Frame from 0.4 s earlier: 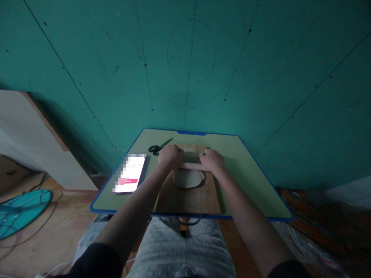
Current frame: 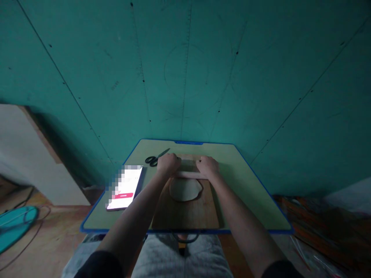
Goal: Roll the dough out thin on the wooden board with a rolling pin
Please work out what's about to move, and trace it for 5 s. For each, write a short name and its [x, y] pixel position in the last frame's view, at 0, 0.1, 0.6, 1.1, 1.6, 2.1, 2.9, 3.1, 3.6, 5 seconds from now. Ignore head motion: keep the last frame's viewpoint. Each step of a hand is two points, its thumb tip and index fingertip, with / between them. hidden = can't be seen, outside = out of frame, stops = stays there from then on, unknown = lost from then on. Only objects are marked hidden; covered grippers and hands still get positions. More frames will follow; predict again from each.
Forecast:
wooden rolling pin: [188, 175] [188, 175] [187, 179] [187, 185] [187, 193] [187, 187] [189, 185] [192, 185] [197, 187] [193, 185]
left hand: [177, 158]/[173, 162] [177, 159]/[173, 162] [177, 166]/[170, 168] [177, 180]/[173, 181] [178, 193]/[173, 179] [182, 193]/[176, 179] [195, 229]/[204, 200] [199, 227]/[214, 208] [220, 234]/[225, 230] [192, 226]/[206, 211]
right hand: [198, 161]/[200, 163] [198, 162]/[200, 164] [197, 171]/[199, 174] [199, 179]/[197, 174] [201, 188]/[197, 177] [194, 171]/[191, 165] [178, 158]/[178, 158] [178, 159]/[178, 158] [186, 165]/[183, 156] [186, 163]/[185, 160]

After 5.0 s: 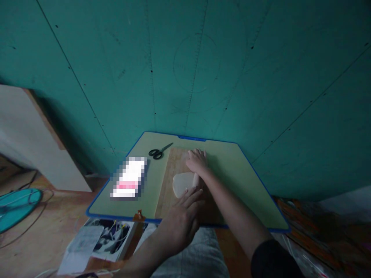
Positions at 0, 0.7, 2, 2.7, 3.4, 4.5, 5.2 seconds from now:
wooden rolling pin: [195, 181] [202, 184] [200, 182] [200, 187] [206, 188] [195, 186] [187, 186]
left hand: [193, 219]/[208, 205] [203, 224]/[217, 206] unknown
right hand: [189, 159]/[188, 155] [196, 161]/[193, 157] [202, 164]/[198, 157] [194, 162]/[193, 158] [204, 166]/[203, 158] [199, 167]/[190, 156] [181, 160]/[180, 158]

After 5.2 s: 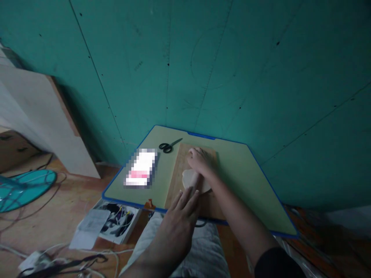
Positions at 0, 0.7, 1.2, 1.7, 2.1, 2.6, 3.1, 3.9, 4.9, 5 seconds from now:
wooden rolling pin: [195, 181] [182, 183] [189, 183] [202, 188] [194, 191] [187, 192] [192, 190] [192, 186] [188, 190] [185, 191]
left hand: [186, 219]/[201, 204] [165, 215]/[183, 192] [179, 223]/[198, 204] [227, 245]/[230, 241] [205, 245]/[209, 242] [182, 241]/[191, 238] [192, 237]/[201, 249] [185, 236]/[200, 247] [180, 239]/[191, 236] [177, 237]/[188, 234]
right hand: [191, 156]/[189, 154] [179, 151]/[178, 149] [185, 155]/[182, 154] [193, 160]/[189, 153] [184, 159]/[180, 155] [180, 158]/[179, 155] [190, 158]/[188, 152] [212, 180]/[207, 181] [181, 155]/[181, 156] [180, 154]/[180, 156]

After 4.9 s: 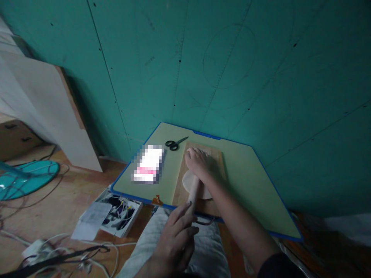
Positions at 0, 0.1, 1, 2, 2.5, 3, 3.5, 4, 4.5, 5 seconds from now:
wooden rolling pin: [194, 188] [192, 188] [199, 187] [203, 186] [197, 189] [199, 190] [207, 193] [212, 193] [193, 182] [196, 182]
left hand: [186, 235]/[199, 233] [184, 233]/[195, 231] [199, 238]/[213, 237] [214, 251]/[209, 255] [202, 248]/[196, 259] [203, 251]/[200, 260] [219, 261]/[210, 261] [218, 248]/[221, 251] [195, 225]/[206, 239] [193, 227]/[212, 236]
right hand: [188, 153]/[186, 154] [187, 152]/[186, 154] [190, 157]/[187, 157] [201, 164]/[194, 157] [185, 152]/[182, 152] [186, 154]/[186, 154] [200, 163]/[195, 155] [212, 168]/[203, 156] [190, 154]/[187, 149] [188, 151]/[190, 149]

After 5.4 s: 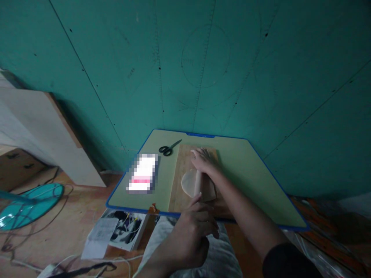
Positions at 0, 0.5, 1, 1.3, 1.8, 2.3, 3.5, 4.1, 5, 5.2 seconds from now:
wooden rolling pin: [198, 183] [202, 184] [190, 186] [180, 190] [184, 187] [200, 185] [182, 187] [194, 184] stops
left hand: [201, 242]/[221, 244] [211, 239]/[224, 242] [182, 228]/[194, 211] [166, 218]/[175, 203] [178, 222]/[194, 210] [197, 241]/[223, 234] [167, 203]/[177, 187] [186, 197]/[195, 185] [191, 194]/[193, 187] [191, 195]/[193, 187]
right hand: [193, 157]/[190, 152] [199, 159]/[198, 151] [183, 155]/[184, 152] [177, 153]/[179, 150] [180, 157]/[180, 154] [199, 163]/[193, 157] [178, 163]/[174, 159] [204, 169]/[195, 164] [221, 158]/[220, 173] [220, 159]/[223, 178]

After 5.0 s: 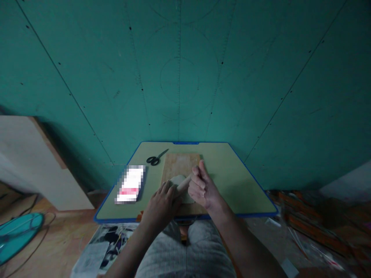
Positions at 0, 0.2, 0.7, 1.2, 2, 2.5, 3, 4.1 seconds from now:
left hand: [178, 198]/[180, 192] [178, 199]/[180, 191] [177, 199]/[179, 190] [176, 194]/[175, 189] [175, 190]/[177, 185] [175, 191]/[176, 185] [175, 194]/[176, 187] [179, 189]/[179, 188]
right hand: [198, 161]/[195, 174] [198, 162]/[198, 177] [208, 160]/[187, 169] [191, 175]/[189, 174] [174, 170]/[174, 168] [172, 169]/[173, 167] [173, 170]/[173, 167] [197, 160]/[188, 174]

